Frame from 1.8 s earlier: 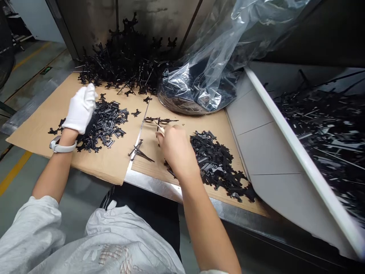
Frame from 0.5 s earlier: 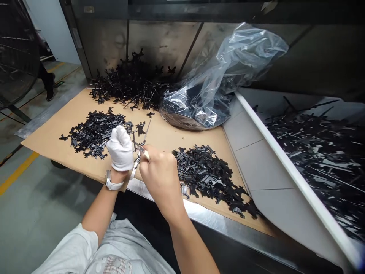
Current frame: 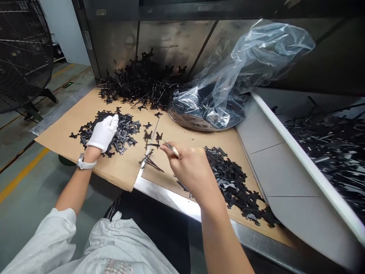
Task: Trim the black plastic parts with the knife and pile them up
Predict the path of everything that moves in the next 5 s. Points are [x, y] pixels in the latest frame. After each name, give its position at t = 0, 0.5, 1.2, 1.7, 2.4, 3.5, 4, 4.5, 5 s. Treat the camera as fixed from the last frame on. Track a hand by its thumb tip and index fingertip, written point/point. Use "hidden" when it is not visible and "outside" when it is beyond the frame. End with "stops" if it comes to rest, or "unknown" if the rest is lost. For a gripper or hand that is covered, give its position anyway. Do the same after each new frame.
metal utility knife: [173, 150] [144, 160] [158, 159] [151, 164] [177, 84] [168, 63] [161, 90] [195, 114] [210, 104]
black plastic sprue with parts: [153, 143] [142, 151] [142, 149] [146, 158] hidden hidden hidden hidden hidden
tangled bunch of black plastic sprues: hidden hidden hidden hidden [166, 88] [148, 57] [139, 92] [159, 127] [165, 136]
left hand: [117, 118]/[115, 128] [112, 116]/[109, 117] [142, 129]/[140, 138] [119, 120]/[110, 121] [109, 117]/[110, 114] [108, 120]/[111, 118] [121, 73]/[136, 89] [158, 119]/[161, 120] [165, 125]/[159, 123]
right hand: [166, 149]/[162, 160] [158, 160]/[150, 162] [162, 158]/[149, 155] [160, 164]/[149, 157] [172, 90]/[172, 88] [159, 50]/[155, 57] [148, 82]/[148, 88] [174, 119]/[176, 110] [195, 105]/[193, 110]

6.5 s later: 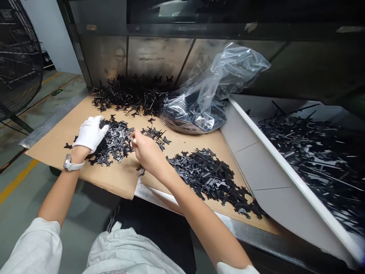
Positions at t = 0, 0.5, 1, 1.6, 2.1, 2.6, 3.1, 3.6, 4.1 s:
metal utility knife: [133, 140] [133, 143] [167, 176] [168, 127] [160, 122] [122, 128] [133, 128] [129, 138] [125, 143]
black plastic sprue with parts: [125, 138] [121, 143] [144, 163] [145, 166] hidden hidden hidden hidden hidden
black plastic sprue with parts: hidden hidden hidden [155, 136] [146, 127] [119, 128] [124, 130] [120, 134] [119, 136]
left hand: [107, 124]/[102, 119] [113, 125]/[113, 143] [109, 124]/[101, 130] [111, 119]/[107, 112] [136, 114]/[138, 125] [106, 113]/[116, 121] [110, 124]/[105, 129] unknown
right hand: [137, 143]/[130, 142] [127, 142]/[124, 144] [150, 161]/[153, 164] [164, 133]/[161, 135] [162, 125]/[155, 126] [125, 130]/[118, 130] [136, 132]/[130, 133] [135, 141]/[126, 140] [135, 142]/[124, 143]

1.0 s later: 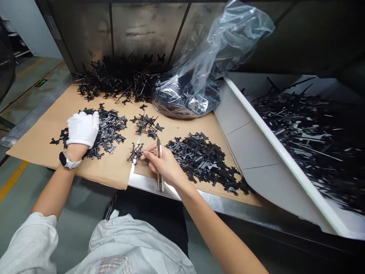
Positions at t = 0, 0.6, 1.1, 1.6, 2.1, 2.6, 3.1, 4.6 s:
metal utility knife: [160, 164] [159, 113] [150, 108] [109, 118] [122, 117] [118, 129] [115, 133] [124, 117]
black plastic sprue with parts: hidden [147, 123] [136, 115] [107, 118] [112, 120] [108, 125] [107, 127] hidden
black plastic sprue with parts: hidden hidden hidden [138, 120] [138, 120] [138, 120] [138, 120] [126, 113]
left hand: [96, 115]/[89, 122] [97, 109]/[93, 101] [123, 100]/[127, 113] [91, 102]/[103, 111] [98, 115]/[93, 120] unknown
right hand: [142, 151]/[145, 153] [156, 119]/[154, 122] [152, 111]/[145, 113] [113, 120]/[105, 121] [126, 121]/[119, 122] [126, 131]/[116, 130] [125, 132]/[113, 134] [138, 118]/[130, 119]

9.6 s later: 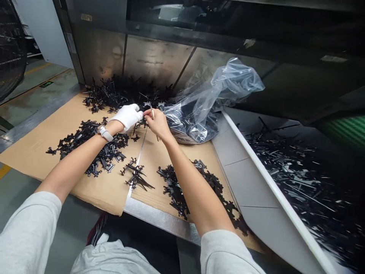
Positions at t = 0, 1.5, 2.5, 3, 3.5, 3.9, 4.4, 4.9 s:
metal utility knife: [154, 118] [120, 144] [141, 154] [131, 159] [153, 169] [147, 174] [147, 114] [144, 142]
black plastic sprue with parts: [141, 118] [116, 139] [127, 154] [123, 155] [132, 168] [132, 169] hidden hidden
black plastic sprue with parts: hidden hidden hidden hidden hidden hidden [141, 123] [134, 141]
left hand: [140, 114]/[138, 116] [113, 127]/[113, 136] [96, 131]/[92, 131] [121, 143]/[122, 148] [101, 127]/[100, 138] [96, 125]/[84, 124] [101, 115]/[90, 123] [130, 126]/[130, 133]
right hand: [147, 116]/[142, 116] [128, 149]/[116, 147] [138, 155]/[133, 156] [130, 161]/[123, 160] [140, 164]/[134, 164] [143, 174]/[136, 175] [144, 122]/[147, 113] [145, 139]/[135, 140]

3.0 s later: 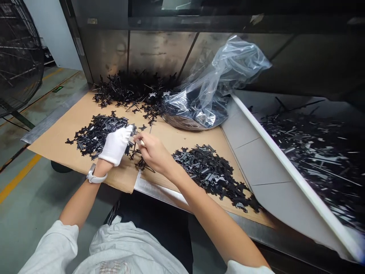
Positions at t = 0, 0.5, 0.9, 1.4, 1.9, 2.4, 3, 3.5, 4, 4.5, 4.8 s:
metal utility knife: [141, 142] [162, 150] [156, 158] [154, 105] [152, 128] [178, 139] [162, 128] [144, 136] [176, 143] [168, 165] [175, 152]
black plastic sprue with parts: [133, 140] [142, 151] [142, 155] hidden hidden hidden hidden hidden hidden hidden hidden
black plastic sprue with parts: hidden hidden hidden [149, 114] [143, 128] [153, 133] [139, 125] [129, 135] [149, 131] [145, 157] hidden
left hand: [131, 131]/[132, 135] [112, 118]/[112, 127] [108, 117]/[97, 118] [112, 108]/[102, 116] [138, 115]/[139, 122] [126, 112]/[122, 123] [107, 115]/[105, 120] [110, 118]/[119, 121] [115, 115]/[116, 127] [111, 117]/[107, 112] [113, 114]/[109, 111]
right hand: [140, 144]/[133, 144] [149, 147]/[144, 148] [152, 158]/[146, 160] [152, 112]/[154, 104] [152, 125]/[144, 127] [159, 126]/[155, 129] [145, 122]/[148, 131] [130, 128]/[132, 138] [157, 127]/[162, 135] [150, 153]/[155, 158] [164, 149]/[162, 156]

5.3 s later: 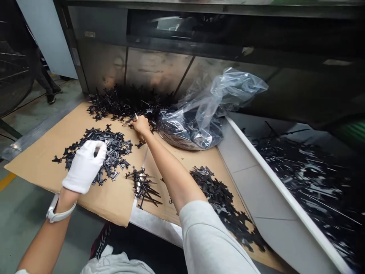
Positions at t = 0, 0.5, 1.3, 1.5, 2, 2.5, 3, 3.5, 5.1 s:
metal utility knife: [136, 118] [140, 149] [136, 143] [130, 142] [131, 142] [144, 148] [169, 200] [160, 191] [148, 159]
black plastic sprue with parts: [131, 122] [127, 147] [124, 142] [119, 140] [114, 147] [120, 146] [139, 184] [140, 183] hidden
left hand: [103, 146]/[104, 148] [116, 131]/[118, 146] [102, 135]/[99, 140] [101, 132]/[94, 131] [101, 138]/[106, 139] [91, 129]/[93, 144] [98, 136]/[92, 141] [98, 137]/[92, 141] unknown
right hand: [129, 121]/[132, 120] [135, 152]/[125, 158] [126, 146]/[129, 153] [123, 143]/[127, 152] [114, 145]/[115, 149] [121, 139]/[129, 146] [150, 182]/[155, 187] [153, 189]/[151, 193] [132, 159]/[133, 169]

